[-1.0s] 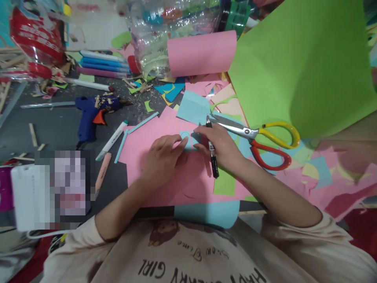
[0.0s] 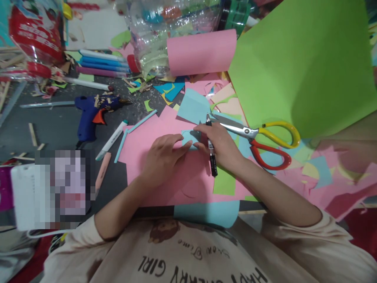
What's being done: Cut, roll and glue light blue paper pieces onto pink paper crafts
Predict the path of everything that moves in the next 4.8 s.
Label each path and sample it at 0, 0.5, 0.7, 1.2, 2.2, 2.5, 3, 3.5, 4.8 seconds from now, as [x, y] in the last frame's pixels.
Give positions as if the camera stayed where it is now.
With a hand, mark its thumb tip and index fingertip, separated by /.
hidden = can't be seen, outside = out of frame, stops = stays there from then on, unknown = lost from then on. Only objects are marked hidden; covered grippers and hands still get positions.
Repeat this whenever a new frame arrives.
black marker pen: [211, 150] [211, 150] [212, 147] [215, 145] [230, 141] [231, 141] [228, 142] [232, 141] [237, 139]
left hand: [183, 151]/[190, 144] [184, 152]/[191, 146] [185, 153]/[193, 146] [191, 157]/[195, 145] stops
right hand: [193, 142]/[191, 133] [194, 142]/[190, 131] [194, 143]/[191, 130] [201, 136]/[196, 125] [198, 138]/[195, 140] [198, 138]/[195, 139] [199, 137]/[195, 138] [200, 134]/[196, 136] [205, 132]/[204, 138]

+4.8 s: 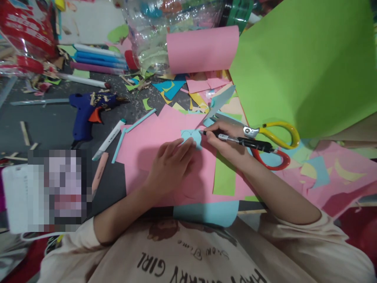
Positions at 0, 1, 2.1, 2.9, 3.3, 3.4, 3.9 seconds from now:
black marker pen: [238, 140] [245, 139] [230, 156] [204, 167] stops
small light blue paper piece: [186, 136] [186, 136] [185, 144] [176, 140] [183, 146] [187, 147] [196, 151]
small light blue paper piece: [196, 139] [196, 139] [196, 153] [184, 145] stops
left hand: [191, 158]/[195, 145] [191, 159]/[195, 144] [189, 154]/[190, 148] [183, 140]/[172, 147] [185, 150]/[173, 163] [183, 150]/[179, 163] [186, 155]/[196, 154]
right hand: [205, 132]/[204, 138] [210, 132]/[211, 140] [201, 141]/[195, 137] [267, 148]/[256, 130] [263, 147]/[256, 130] [238, 160]/[241, 156] [203, 157]/[207, 158]

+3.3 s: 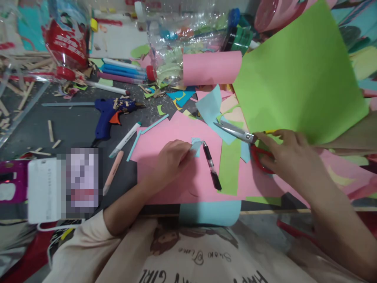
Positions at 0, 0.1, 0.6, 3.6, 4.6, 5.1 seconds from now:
scissors with red and yellow handles: [254, 139] [254, 139] [254, 139] [211, 166] hidden hidden
small light blue paper piece: [192, 147] [195, 148] [202, 153] [186, 143] stops
left hand: [194, 150]/[183, 162] [192, 150]/[188, 162] [194, 155]/[202, 155] [187, 140]/[184, 162] [186, 141]/[183, 161] [185, 139]/[182, 159]
right hand: [263, 151]/[257, 136] [242, 161]/[243, 158] [209, 159]/[212, 160] [212, 176]/[197, 172] unknown

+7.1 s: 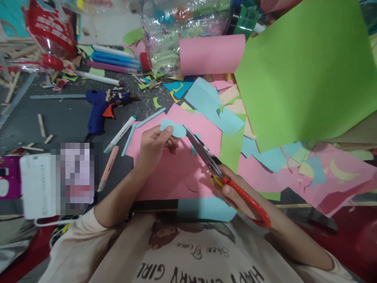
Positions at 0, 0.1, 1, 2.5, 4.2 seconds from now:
scissors with red and yellow handles: [219, 172] [218, 172] [246, 159] [238, 172] [220, 172]
small light blue paper piece: [173, 129] [173, 129] [172, 121] stops
small light blue paper piece: [195, 146] [195, 146] [195, 146] [184, 130] [195, 139]
left hand: [174, 127]/[173, 140] [173, 126]/[171, 140] [177, 133]/[171, 119] [188, 139]/[176, 137] [206, 148]/[193, 146]
right hand: [219, 187]/[205, 175] [219, 187]/[205, 174] [235, 169]/[237, 160] [243, 189]/[227, 182] [221, 187]/[211, 183]

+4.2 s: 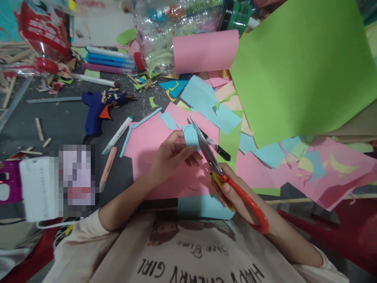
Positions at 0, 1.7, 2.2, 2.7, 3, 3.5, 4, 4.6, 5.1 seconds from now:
scissors with red and yellow handles: [218, 170] [218, 170] [220, 170] [221, 170] [224, 172] [221, 173] [250, 133] [259, 124] [259, 124]
small light blue paper piece: [191, 138] [180, 129] [184, 135] [183, 134] [181, 133] [179, 133] [180, 132] [193, 149] [200, 144]
left hand: [202, 146]/[190, 145] [185, 136]/[179, 153] [186, 144]/[179, 158] [183, 139]/[176, 154] [177, 136]/[172, 152] [174, 131]/[167, 147] [180, 131]/[177, 147] [196, 142]/[187, 161] [207, 138]/[190, 156]

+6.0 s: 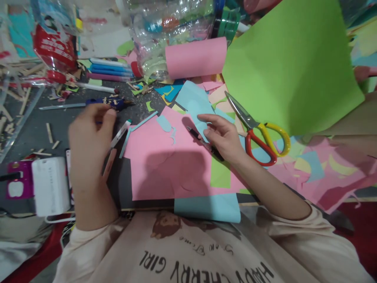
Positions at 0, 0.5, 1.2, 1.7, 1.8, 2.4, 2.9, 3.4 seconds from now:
dark blue hot glue gun: [106, 105] [103, 108] [142, 113] [159, 124] [159, 124] [164, 126] [163, 125] [159, 123]
left hand: [114, 116]/[111, 111] [109, 125]/[98, 119] [153, 128]/[139, 114] [162, 136]/[153, 141] [161, 136]/[153, 140] [162, 137]/[160, 136] [160, 137]/[157, 136] [155, 138]/[153, 135]
right hand: [200, 130]/[195, 120] [197, 133]/[196, 116] [196, 134]/[193, 118] [191, 137]/[191, 117] stops

